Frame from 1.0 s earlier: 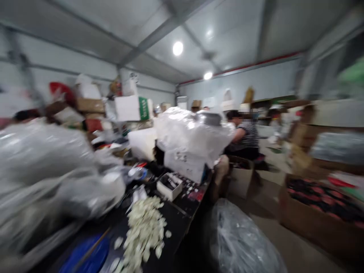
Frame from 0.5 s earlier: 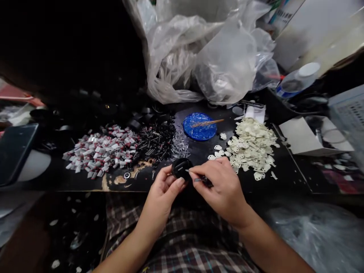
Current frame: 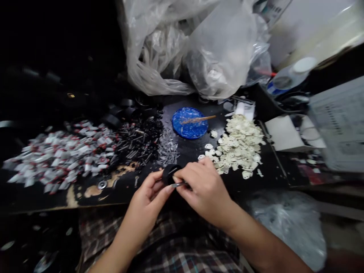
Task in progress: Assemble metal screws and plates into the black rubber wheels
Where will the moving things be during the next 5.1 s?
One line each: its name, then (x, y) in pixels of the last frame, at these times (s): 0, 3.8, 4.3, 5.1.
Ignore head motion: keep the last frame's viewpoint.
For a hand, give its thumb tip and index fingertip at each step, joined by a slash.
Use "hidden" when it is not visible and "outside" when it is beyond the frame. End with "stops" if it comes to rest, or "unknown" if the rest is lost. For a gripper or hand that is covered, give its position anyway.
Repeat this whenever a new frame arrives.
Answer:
black rubber wheel: (172, 174) hidden hidden (150, 186)
slim dark metal hand tool: (182, 184) hidden hidden (179, 206)

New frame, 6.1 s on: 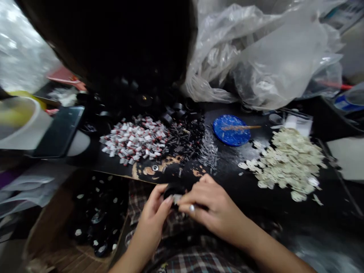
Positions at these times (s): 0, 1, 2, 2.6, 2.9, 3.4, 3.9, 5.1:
black rubber wheel: hidden (139, 121) (171, 155) (162, 155) (161, 155) (164, 157) (158, 153) (179, 155)
slim dark metal hand tool: (196, 207) (188, 184) (190, 155) (180, 163) (177, 165) (177, 165) (191, 159) (227, 178)
left hand: (166, 195)/(166, 189) (138, 125)/(138, 120) (164, 156)/(171, 149) (158, 159)/(158, 146) (155, 157)/(158, 147) (157, 158)/(161, 148) (152, 155)/(154, 144) (175, 153)/(178, 140)
right hand: (186, 206)/(183, 207) (182, 186)/(174, 186) (179, 154)/(171, 145) (172, 169)/(171, 163) (168, 170)/(167, 165) (171, 169)/(170, 164) (185, 160)/(185, 160) (217, 177)/(216, 176)

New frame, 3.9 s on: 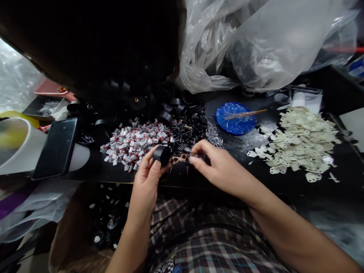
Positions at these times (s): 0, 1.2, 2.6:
black rubber wheel: (162, 156) (185, 155) (178, 143)
slim dark metal hand tool: (198, 157) (237, 171) (226, 172)
small grey metal insert: hidden (226, 169) (205, 184)
left hand: (157, 160)/(157, 148) (180, 154)/(181, 139) (201, 188)/(201, 186)
right hand: (192, 159)/(192, 159) (227, 170)/(226, 170) (204, 181)/(208, 182)

